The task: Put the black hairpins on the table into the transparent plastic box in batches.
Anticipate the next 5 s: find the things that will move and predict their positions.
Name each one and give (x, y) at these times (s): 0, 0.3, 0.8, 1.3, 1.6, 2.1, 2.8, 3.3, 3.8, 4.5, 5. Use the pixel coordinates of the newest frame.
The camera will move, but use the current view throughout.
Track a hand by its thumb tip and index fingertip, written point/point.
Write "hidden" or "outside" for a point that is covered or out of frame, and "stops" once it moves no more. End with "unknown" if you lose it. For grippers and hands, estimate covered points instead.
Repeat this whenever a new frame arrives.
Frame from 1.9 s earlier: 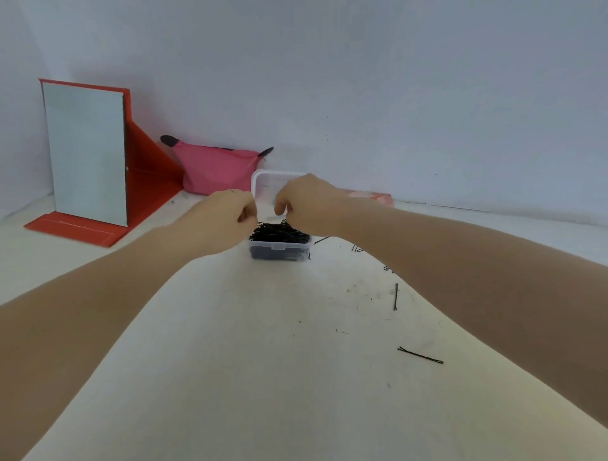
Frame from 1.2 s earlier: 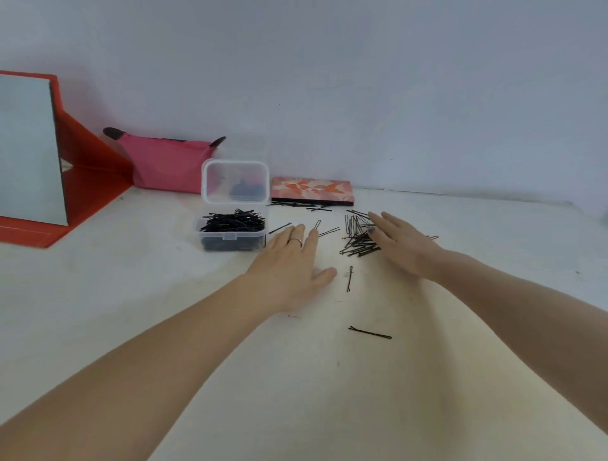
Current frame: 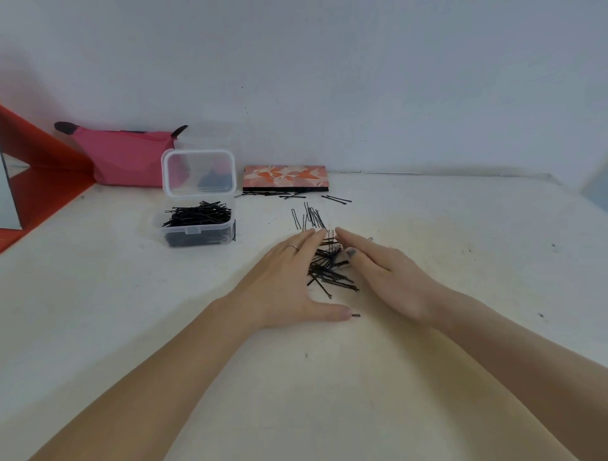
bunch of black hairpins: (328, 266) (326, 266) (321, 267) (320, 267) (319, 268) (321, 275) (330, 284) (346, 285) (343, 250) (199, 183) (201, 208)
bunch of black hairpins: hidden hidden hidden hidden hidden hidden hidden (317, 287) (316, 285) (210, 252) (183, 207)
left hand: (351, 311)/(327, 225) (340, 288)/(316, 224) (328, 281)/(296, 212) (327, 283)/(294, 211) (314, 281)/(303, 231) (314, 292)/(311, 257) (310, 283)/(308, 279) (308, 278)/(303, 271) (301, 277)/(296, 274) (198, 247)/(199, 248) (175, 206)/(174, 205)
right hand: (351, 249)/(336, 225) (350, 231)/(346, 214) (342, 200)/(345, 201) (318, 241)/(297, 239) (330, 289)/(311, 239) (343, 276)/(322, 248) (352, 279)/(333, 274) (363, 280)/(345, 284) (359, 250)/(347, 250) (220, 183)/(212, 183) (221, 174)/(208, 177)

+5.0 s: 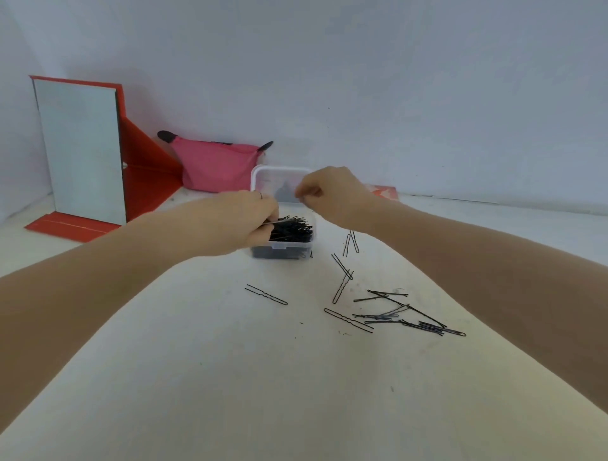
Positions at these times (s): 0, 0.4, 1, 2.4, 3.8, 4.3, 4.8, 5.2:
bunch of black hairpins: (399, 315) (399, 315) (399, 315) (378, 323) (391, 322) (385, 325) (384, 324) (391, 329)
left hand: (270, 223)/(268, 221) (281, 220)/(282, 221) (268, 212)/(273, 208) (360, 337)/(344, 258) (387, 270)/(340, 258) (360, 338)/(366, 268) (345, 340)/(357, 280) (334, 326)/(354, 292)
right hand: (310, 194)/(296, 195) (338, 210)/(319, 210) (293, 225)/(288, 207) (358, 235)/(347, 228) (406, 273)/(378, 277) (404, 303)/(383, 285) (395, 294)/(377, 287) (394, 342)/(380, 282)

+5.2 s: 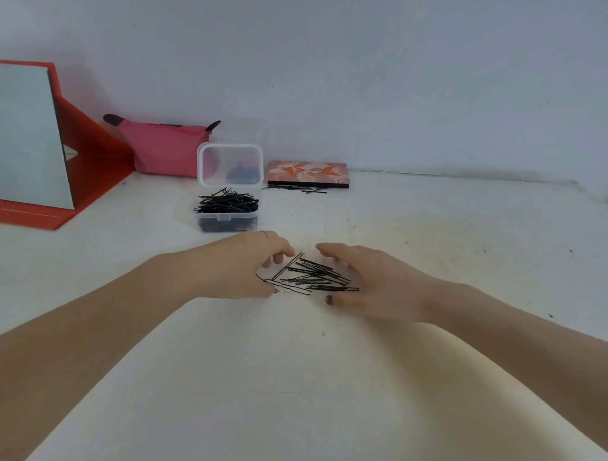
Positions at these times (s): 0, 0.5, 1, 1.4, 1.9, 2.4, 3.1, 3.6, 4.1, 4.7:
bunch of black hairpins: (315, 277) (313, 277) (315, 278) (313, 277) (322, 280) (319, 279) (322, 279) (300, 214) (237, 169) (226, 192)
bunch of black hairpins: hidden hidden hidden hidden hidden hidden (285, 262) (231, 180) (213, 197) (210, 198)
left hand: (275, 286)/(295, 255) (250, 293)/(271, 281) (275, 288)/(301, 277) (304, 287)/(297, 263) (299, 279)/(294, 280) (299, 274)/(295, 268) (274, 259)/(276, 256) (219, 184)/(216, 184) (218, 205)/(221, 199) (209, 192)/(198, 191)
right hand: (326, 294)/(316, 243) (340, 284)/(323, 247) (344, 278)/(322, 262) (326, 279)/(305, 245) (341, 275)/(318, 250) (343, 274)/(326, 268) (348, 274)/(329, 277) (320, 215)/(305, 216) (257, 168)/(240, 169) (245, 187)/(229, 187)

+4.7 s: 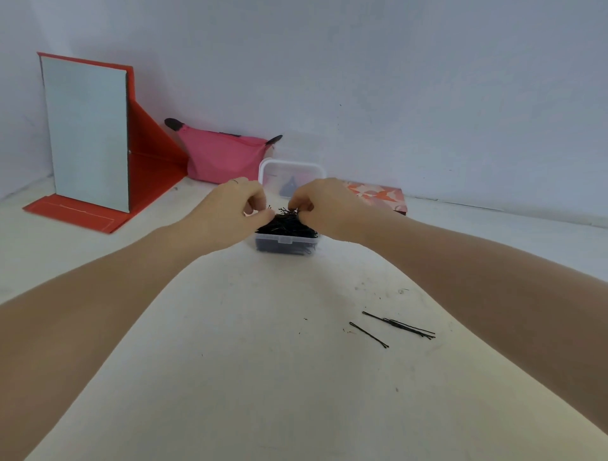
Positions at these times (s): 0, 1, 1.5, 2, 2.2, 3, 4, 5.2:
few black hairpins: (403, 326) (403, 326) (403, 326) (403, 326) (403, 326) (399, 327) (399, 325) (351, 277)
black hairpin: hidden hidden hidden hidden hidden (411, 322) (419, 297) (390, 336)
black hairpin: (369, 335) (369, 335) (369, 335) (369, 335) (375, 339) (384, 324) hidden (389, 340)
left hand: (273, 212)/(262, 210) (241, 217)/(254, 204) (249, 211)/(260, 194) (361, 322)/(365, 307) (377, 321)/(370, 317) (374, 296)/(381, 303) (395, 318)/(389, 306) (338, 288)/(338, 286)
right hand: (309, 210)/(290, 208) (295, 237)/(287, 211) (293, 239)/(287, 208) (387, 292)/(371, 275) (417, 320)/(394, 296) (433, 329)/(416, 311) (436, 312)/(424, 313) (413, 330)/(404, 329)

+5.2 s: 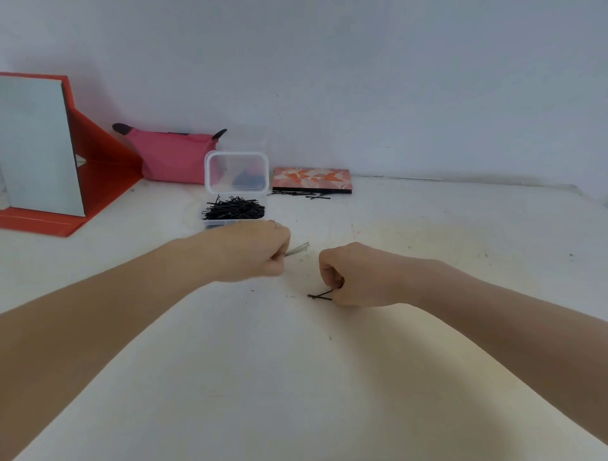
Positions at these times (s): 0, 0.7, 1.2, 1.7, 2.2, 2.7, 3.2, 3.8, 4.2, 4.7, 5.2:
few black hairpins: (295, 250) (242, 203) hidden hidden hidden hidden hidden hidden hidden hidden hidden
black hairpin: (324, 294) (255, 175) (242, 193) hidden hidden hidden hidden hidden hidden hidden hidden
black hairpin: (321, 298) (321, 298) (321, 298) (321, 298) (328, 294) (242, 199) hidden hidden hidden hidden hidden
left hand: (278, 258)/(276, 257) (220, 206)/(213, 206) (211, 202)/(231, 200) (298, 280)/(302, 271) (310, 285)/(311, 272) (226, 202)/(219, 202) (262, 185)/(267, 176) (295, 225)/(286, 217) (302, 207)/(281, 184) (306, 208)/(294, 197) (308, 207)/(295, 189)
right hand: (344, 286)/(335, 286) (271, 177)/(266, 175) (248, 190)/(238, 190) (316, 239)/(307, 237) (333, 256)/(316, 251) (321, 215)/(310, 204) (300, 212)/(297, 193) (323, 209)/(317, 195) (319, 209)/(321, 190) stops

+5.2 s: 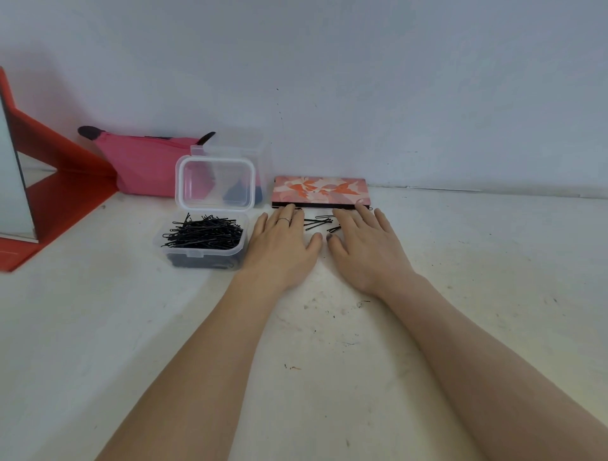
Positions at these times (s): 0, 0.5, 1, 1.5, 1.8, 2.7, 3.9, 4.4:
small bunch of black hairpins: (318, 223) (326, 224) (337, 223) (337, 224) (334, 224) (340, 225) (331, 238) (322, 281)
left hand: (316, 230)/(300, 205) (314, 229)/(305, 215) (324, 231)/(330, 214) (324, 232)/(330, 220) (325, 232)/(320, 200) (339, 232)/(338, 215) (313, 242)/(316, 229) (306, 276)/(311, 258)
right hand: (334, 232)/(337, 208) (337, 231)/(344, 209) (364, 219)/(372, 212) (364, 217)/(371, 210) (363, 217)/(370, 209) (355, 224)/(357, 215) (347, 244)/(340, 221) (361, 269)/(339, 248)

